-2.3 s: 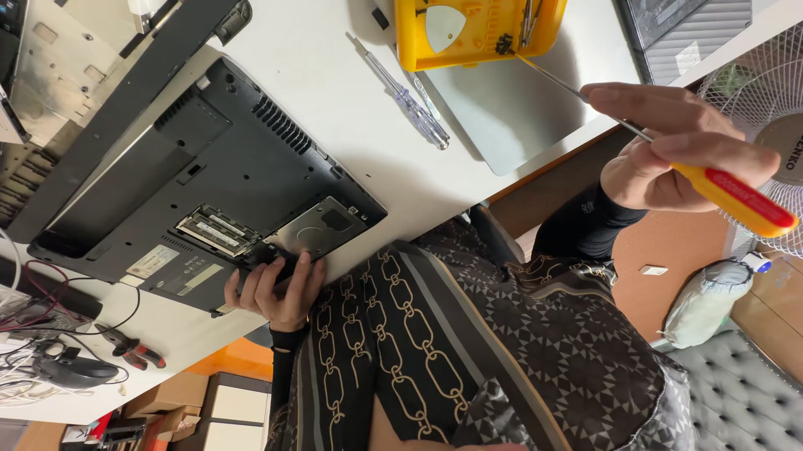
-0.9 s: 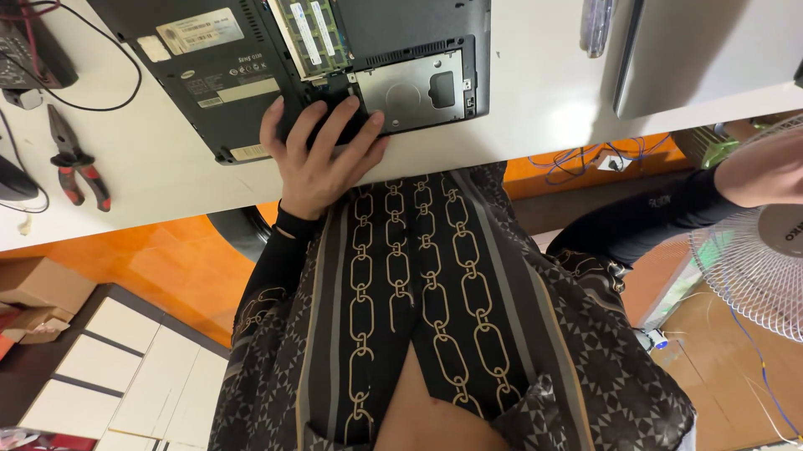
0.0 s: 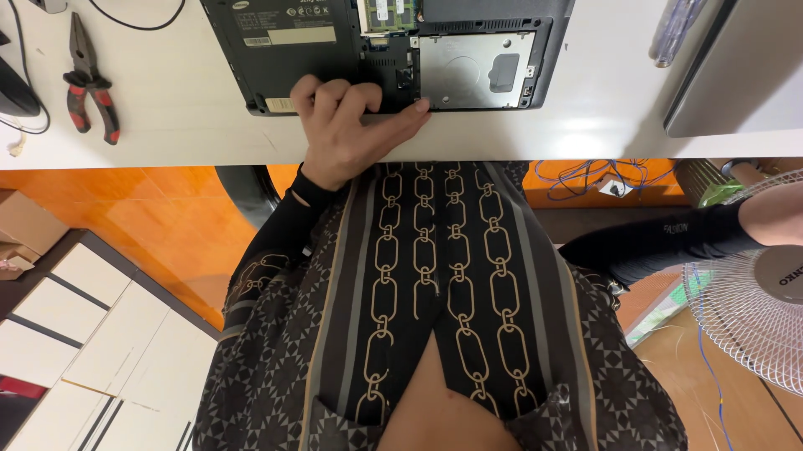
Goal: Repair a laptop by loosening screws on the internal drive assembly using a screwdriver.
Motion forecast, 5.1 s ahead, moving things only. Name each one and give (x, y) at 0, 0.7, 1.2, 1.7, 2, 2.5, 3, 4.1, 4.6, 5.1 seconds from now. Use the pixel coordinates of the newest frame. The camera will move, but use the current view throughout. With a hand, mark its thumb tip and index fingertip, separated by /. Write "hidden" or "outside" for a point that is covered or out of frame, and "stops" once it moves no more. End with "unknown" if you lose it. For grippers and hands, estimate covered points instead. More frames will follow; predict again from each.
left hand: (411, 102)/(427, 99) (428, 124)/(413, 117) (423, 118)/(427, 100) (417, 111)/(426, 92) (416, 111)/(423, 91) (416, 110)/(422, 91) (417, 110)/(424, 90) (422, 103)/(414, 89) (469, 91)/(475, 77) (466, 91)/(473, 77)

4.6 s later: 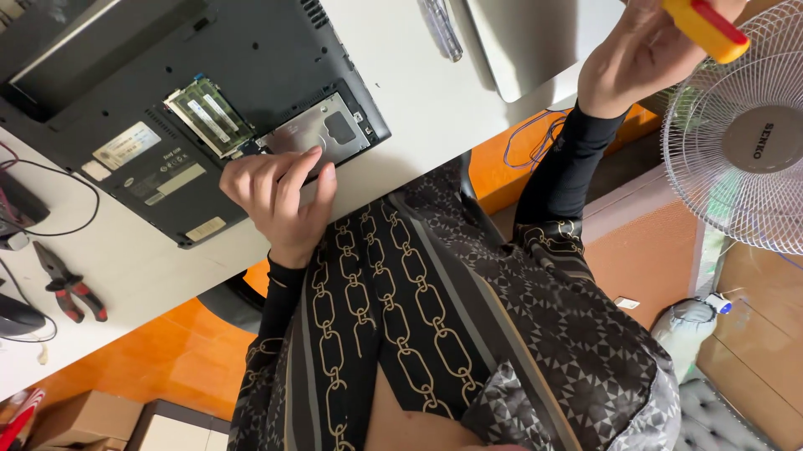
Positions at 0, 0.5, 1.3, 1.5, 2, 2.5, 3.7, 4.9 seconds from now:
yellow and red screwdriver: (680, 9) (705, 27) (559, 98) (536, 92) (540, 87) (555, 74) (551, 151) (472, 175)
left hand: (327, 160)/(317, 152) (321, 162)/(311, 155) (364, 145)/(334, 113) (363, 148)/(332, 120) (358, 150)/(331, 120) (351, 148)/(335, 119) (339, 144)/(330, 139) (357, 144)/(342, 136)
right hand: outside (693, 13)/outside (544, 93)/(548, 77) (519, 93)/(522, 75) (523, 85)/(524, 65) (533, 86)/(535, 53) (535, 145)/(538, 127) (438, 172)/(455, 144)

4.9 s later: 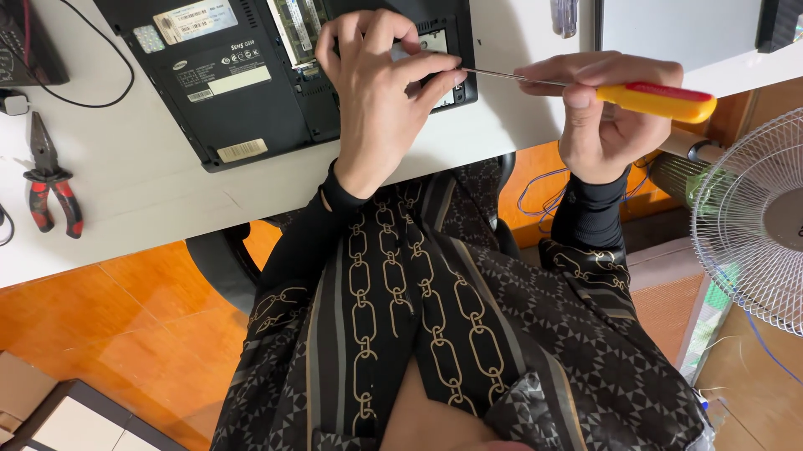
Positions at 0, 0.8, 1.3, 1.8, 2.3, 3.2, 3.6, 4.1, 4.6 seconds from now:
yellow and red screwdriver: (607, 93) (592, 108) (583, 110) (568, 106) (536, 60) (511, 80) (512, 83) (525, 71) (527, 71)
left hand: (460, 79)/(451, 65) (463, 91)/(450, 56) (462, 88)/(448, 60) (456, 73)/(446, 66) (451, 64)/(442, 60) (440, 72)/(435, 61) (440, 71)/(434, 60) (443, 64)/(435, 53) (455, 60)/(447, 46)
right hand: (576, 82)/(595, 62) (566, 98)/(591, 75) (553, 100)/(578, 80) (532, 98)/(561, 82) (497, 83)/outside (493, 84)/(526, 60) (505, 89)/(531, 75) (531, 87)/(537, 55) (531, 74)/(550, 47)

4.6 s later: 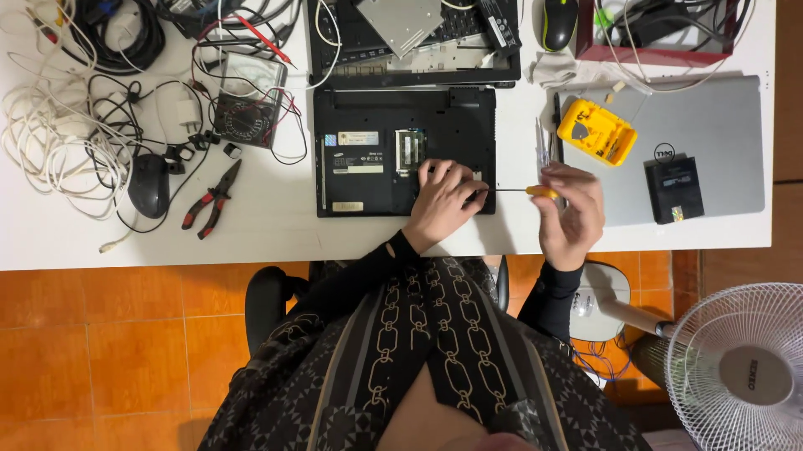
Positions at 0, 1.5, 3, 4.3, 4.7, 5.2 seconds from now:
left hand: (484, 197)/(480, 189) (484, 214)/(477, 176) (473, 211)/(476, 187) stops

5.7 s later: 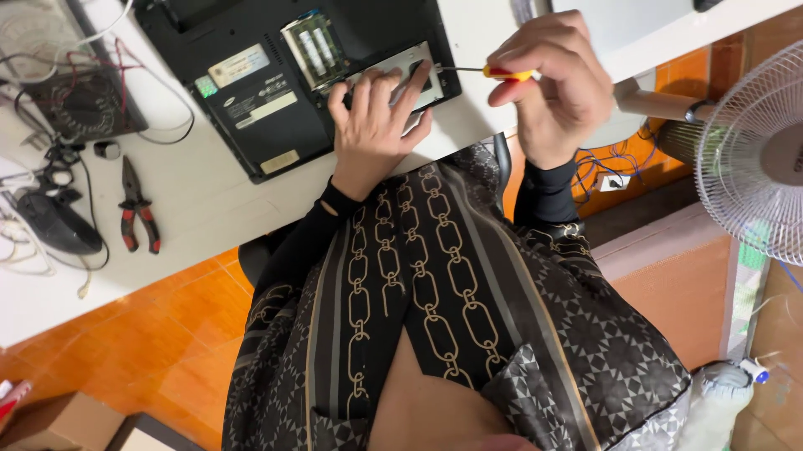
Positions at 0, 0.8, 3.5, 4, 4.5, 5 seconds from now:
yellow and red screwdriver: (494, 71) (516, 83) hidden hidden outside (750, 13)
left hand: (425, 103)/(420, 64) (430, 104)/(423, 62) (402, 117)/(382, 97) (407, 124)/(401, 105) (403, 137)/(391, 114) (405, 139)/(388, 118)
right hand: (492, 75)/(505, 56) (491, 86)/(495, 74) unknown

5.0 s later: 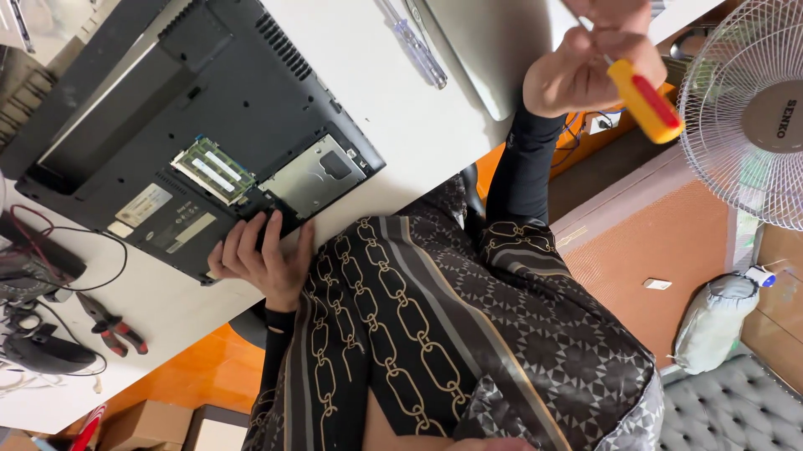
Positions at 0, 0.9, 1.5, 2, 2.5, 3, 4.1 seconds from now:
yellow and red screwdriver: (621, 73) (589, 94) (576, 92) (645, 81) hidden hidden (440, 162)
left hand: (306, 220)/(276, 216) (311, 215)/(280, 217) (310, 218)/(291, 216) (306, 210)/(291, 204) (307, 203)/(300, 188) (305, 209)/(297, 189) (290, 199)/(256, 194)
right hand: (590, 14)/(603, 27) (560, 48)/(574, 55) (540, 53)/(567, 50) (607, 44)/(602, 30) (586, 37)/(576, 14) (616, 27)/outside (399, 157)/(415, 132)

